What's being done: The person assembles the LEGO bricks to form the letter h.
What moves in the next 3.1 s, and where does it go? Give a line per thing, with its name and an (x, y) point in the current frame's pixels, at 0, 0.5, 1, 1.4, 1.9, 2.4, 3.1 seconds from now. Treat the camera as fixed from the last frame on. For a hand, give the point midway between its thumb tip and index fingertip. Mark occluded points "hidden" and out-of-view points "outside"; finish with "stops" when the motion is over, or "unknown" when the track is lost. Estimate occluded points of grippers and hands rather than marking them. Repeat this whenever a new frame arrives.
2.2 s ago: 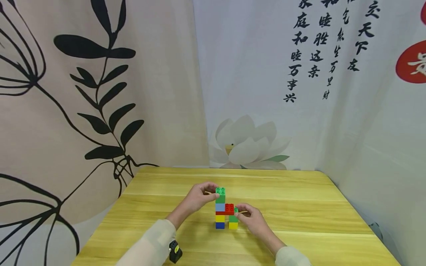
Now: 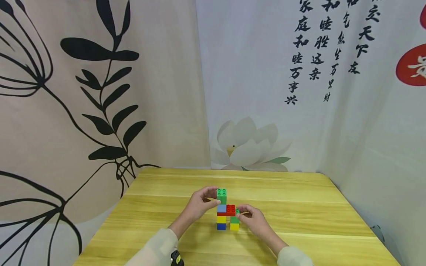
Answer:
right hand: (231, 211) (233, 214) (233, 211) (233, 210) (233, 213) (233, 216) (235, 219)

